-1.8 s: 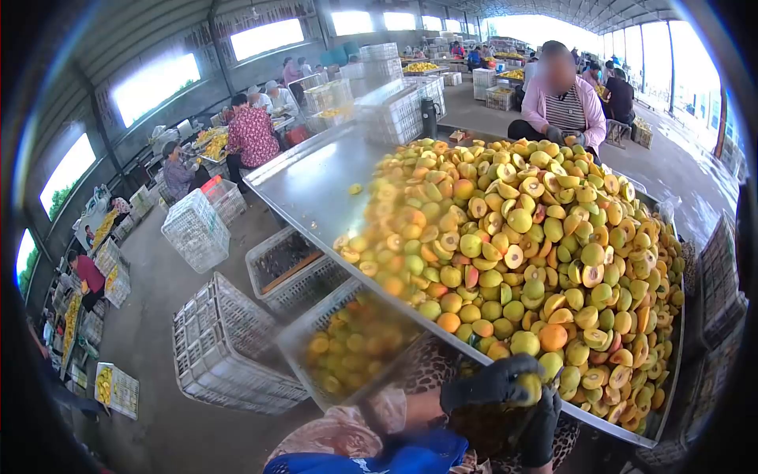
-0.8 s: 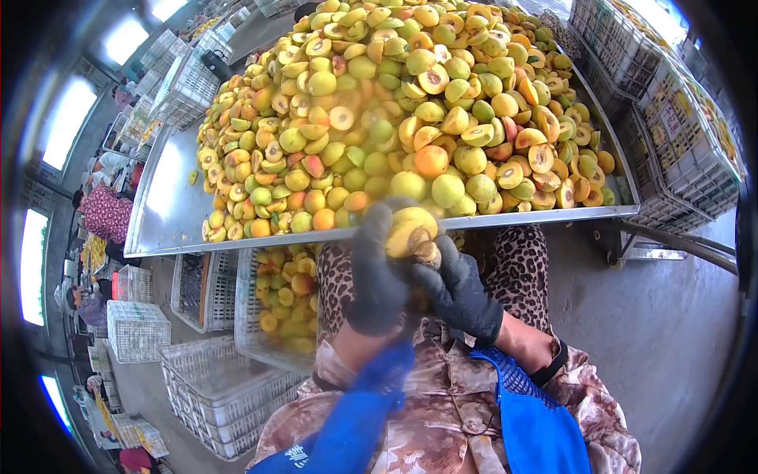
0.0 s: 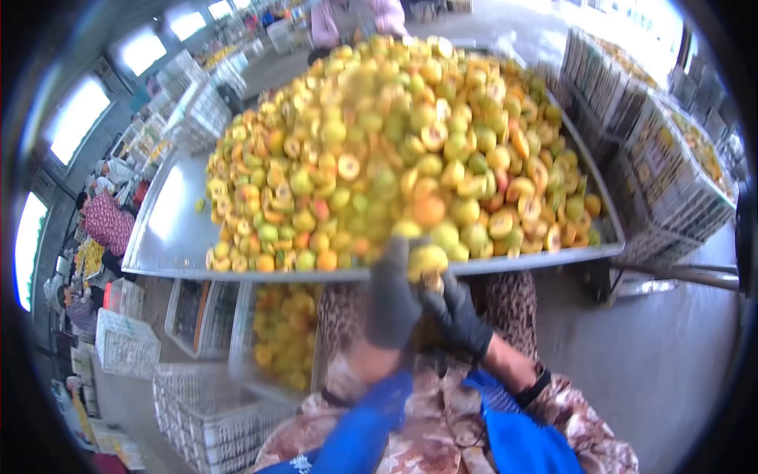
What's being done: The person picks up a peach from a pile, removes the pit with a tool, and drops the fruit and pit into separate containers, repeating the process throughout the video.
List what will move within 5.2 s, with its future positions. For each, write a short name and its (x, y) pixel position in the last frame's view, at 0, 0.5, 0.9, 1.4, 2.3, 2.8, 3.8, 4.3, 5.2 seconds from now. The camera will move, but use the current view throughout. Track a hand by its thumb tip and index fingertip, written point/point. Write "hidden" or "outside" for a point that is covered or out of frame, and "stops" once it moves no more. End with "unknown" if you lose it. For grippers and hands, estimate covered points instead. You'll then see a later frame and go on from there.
pitting tool with wooden handle: (432, 282) (427, 294) (423, 303) (418, 312) (444, 291) (431, 299) (429, 304) (436, 304) (447, 303)
yellow peach half: (426, 262) (419, 281) (410, 298) (313, 292) hidden hidden hidden hidden hidden
orange peach half: (429, 210) (429, 210) (429, 210) (429, 210) (417, 269) (415, 278) (425, 279) (422, 318) hidden
left hand: (402, 245)/(419, 246) (406, 236)/(433, 258) (403, 253)/(426, 279) (295, 266)/(310, 267) (398, 272)/(407, 237) (397, 264)/(411, 251) (401, 255)/(421, 256) (407, 276)/(427, 296) (392, 230)/(399, 212)
right hand: (423, 296)/(421, 271) (415, 311)/(404, 298) (405, 325)/(395, 316) (407, 339)/(413, 326) (434, 311)/(430, 290) (422, 314)/(414, 299) (409, 314)/(403, 314) (403, 346)/(384, 314) (436, 318)/(432, 313)

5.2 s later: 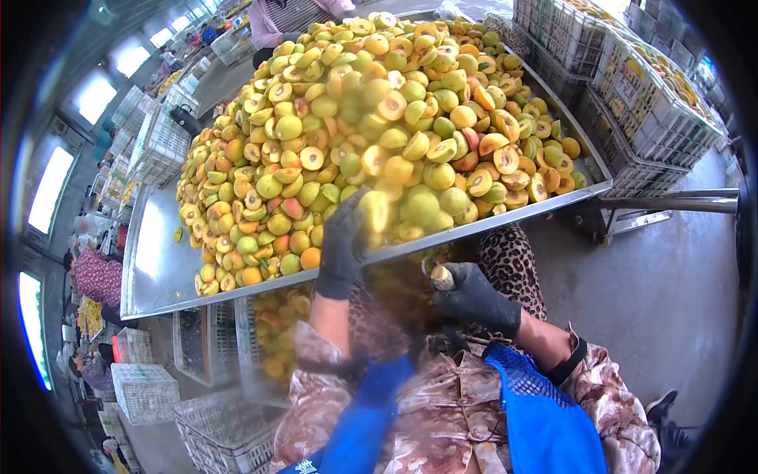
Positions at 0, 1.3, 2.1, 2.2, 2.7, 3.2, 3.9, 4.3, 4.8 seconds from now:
pitting tool with wooden handle: (439, 276) (408, 295) (418, 285) (412, 292) (409, 289) (409, 286) hidden hidden hidden
yellow-green peach half: (374, 212) (384, 270) (401, 268) (393, 275) (392, 276) (397, 265) (414, 294) (418, 310) hidden
left hand: (366, 213)/(370, 192) (353, 246)/(385, 245) (376, 255)/(401, 249) (374, 256)/(398, 251) (368, 262)/(390, 255) (358, 250)/(391, 248) (384, 264)/(419, 271) (405, 267)/(427, 281) (273, 283)/(275, 281)
right hand: (431, 294)/(427, 290) (405, 313)/(402, 311) (400, 290)/(401, 300) (397, 294)/(395, 308) (396, 320)/(382, 301) (388, 297)/(376, 296) (400, 323)/(381, 299) (408, 310)/(391, 284) (408, 319)/(406, 315)

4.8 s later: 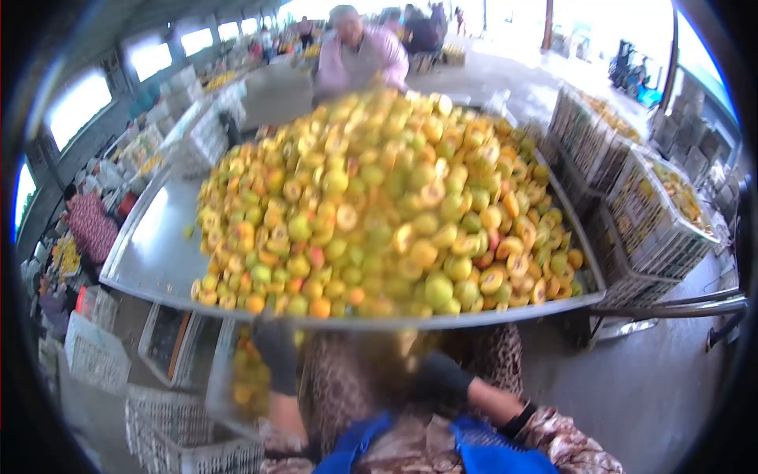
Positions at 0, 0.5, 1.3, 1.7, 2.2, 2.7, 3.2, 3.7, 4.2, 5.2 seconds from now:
pitting tool with wooden handle: hidden hidden (439, 345) (423, 347) (429, 346) (415, 372) (448, 361) (437, 325) (431, 329) hidden
golden peach half: hidden (417, 243) (417, 323) (417, 328) (434, 326) (329, 338) hidden hidden hidden hidden
yellow-orange peach half: hidden hidden (417, 267) (417, 267) (417, 267) (417, 267) (423, 258) (426, 311) (423, 314) (415, 353)
left hand: (285, 319)/(284, 318) (410, 238)/(406, 225) (389, 303)/(416, 296) (391, 306)/(416, 306) (422, 301)/(429, 312) (305, 313)/(327, 322) (420, 267)/(426, 247) (402, 300)/(418, 285) (395, 301)/(416, 288) (393, 326)/(410, 338)
right hand: (404, 385)/(401, 381) (433, 373)/(436, 364) (424, 358)/(419, 352) (407, 347)/(402, 349) (413, 352)/(403, 326) (399, 384)/(404, 386) (441, 369)/(441, 364) (413, 336)/(412, 330) (411, 339)/(408, 338) (384, 386)/(376, 361)

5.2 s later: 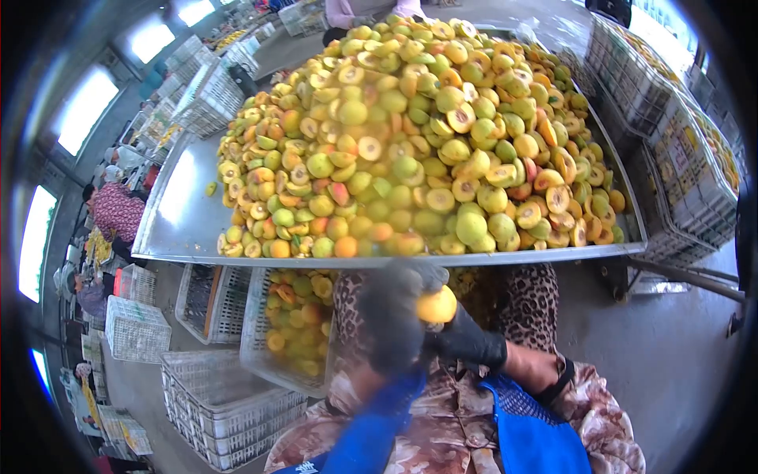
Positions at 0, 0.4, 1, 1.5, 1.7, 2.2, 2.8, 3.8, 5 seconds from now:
pitting tool with wooden handle: hidden hidden (494, 299) (469, 284) (476, 288) (457, 291) (466, 305) (452, 330) (498, 266)
green peach half: (471, 228) (471, 228) (476, 217) (454, 262) (465, 261) (442, 277) (461, 287) (333, 288) hidden
left hand: (410, 271)/(432, 284) (398, 261)/(430, 280) (479, 229)/(480, 209) (433, 249)/(458, 236) (441, 251)/(462, 239) (419, 246)/(448, 259) (452, 263)/(467, 271) (298, 265)/(322, 265) (460, 261)/(465, 237)
right hand: (407, 336)/(399, 307) (422, 346)/(420, 338) (476, 310)/(473, 310) (453, 290)/(452, 297) (457, 296)/(456, 298) (440, 318)/(444, 313) (446, 323)/(448, 329) (432, 354)/(434, 345) (470, 271)/(469, 264)

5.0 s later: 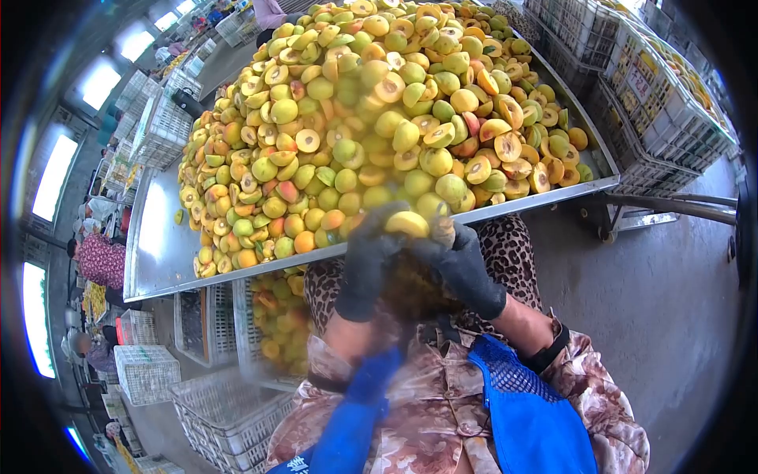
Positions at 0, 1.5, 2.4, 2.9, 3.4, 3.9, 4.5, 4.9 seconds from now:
pitting tool with wooden handle: (443, 230) (405, 263) (410, 260) (406, 272) (398, 275) (392, 288) (402, 262) (411, 260)
yellow-green peach half: (406, 225) (382, 256) (392, 250) (365, 247) (363, 255) (355, 269) (379, 242) (390, 244)
left hand: (399, 232)/(402, 206) (351, 240)/(384, 232) (365, 236)/(387, 227) (324, 243)/(355, 224) (320, 248)/(365, 235) (308, 242)/(347, 250) (344, 229)/(378, 215) (353, 234)/(388, 220)
right hand: (413, 240)/(412, 234) (388, 275)/(391, 267) (393, 269)/(401, 254) (390, 283)/(393, 270) (384, 280)/(383, 249) (381, 302)/(375, 253) (380, 272)/(381, 259) (393, 272)/(391, 258)

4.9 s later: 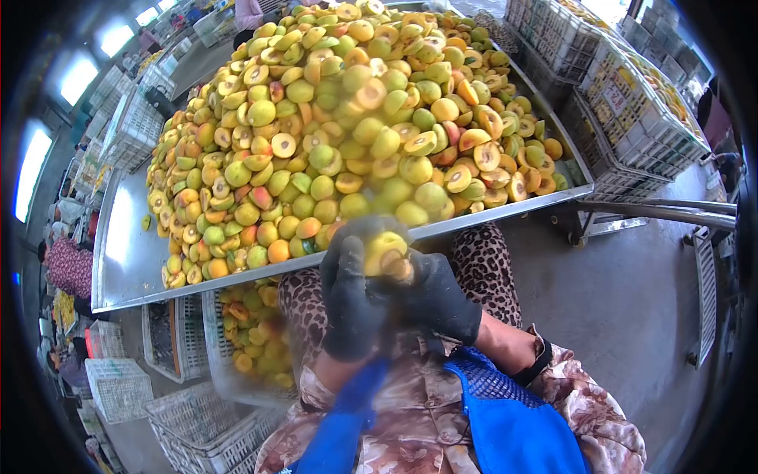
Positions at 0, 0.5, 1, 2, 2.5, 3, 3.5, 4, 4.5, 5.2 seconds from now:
pitting tool with wooden handle: (400, 269) (390, 272) (393, 272) (427, 312) (411, 331) (389, 340) (409, 334) (378, 346) (414, 308) (432, 275)
yellow-green peach half: (385, 252) (370, 259) (386, 268) (416, 314) (404, 329) (368, 348) (405, 347) (303, 328) hidden hidden
left hand: (347, 243)/(382, 227) (328, 242)/(362, 235) (383, 261)/(383, 239) (399, 300)/(422, 297) (399, 300)/(414, 309) (337, 314)/(383, 326) (396, 312)/(405, 316) (275, 315)/(295, 298) (338, 171)/(339, 143) (340, 176)/(349, 164)
right hand: (383, 282)/(380, 267) (371, 291)/(366, 266) (388, 278)/(385, 266) (405, 322)/(407, 324) (391, 356)/(393, 354) (364, 363)/(358, 342) (383, 354)/(366, 325) (371, 372)/(374, 364) (405, 317)/(408, 321) (416, 290)/(419, 290)

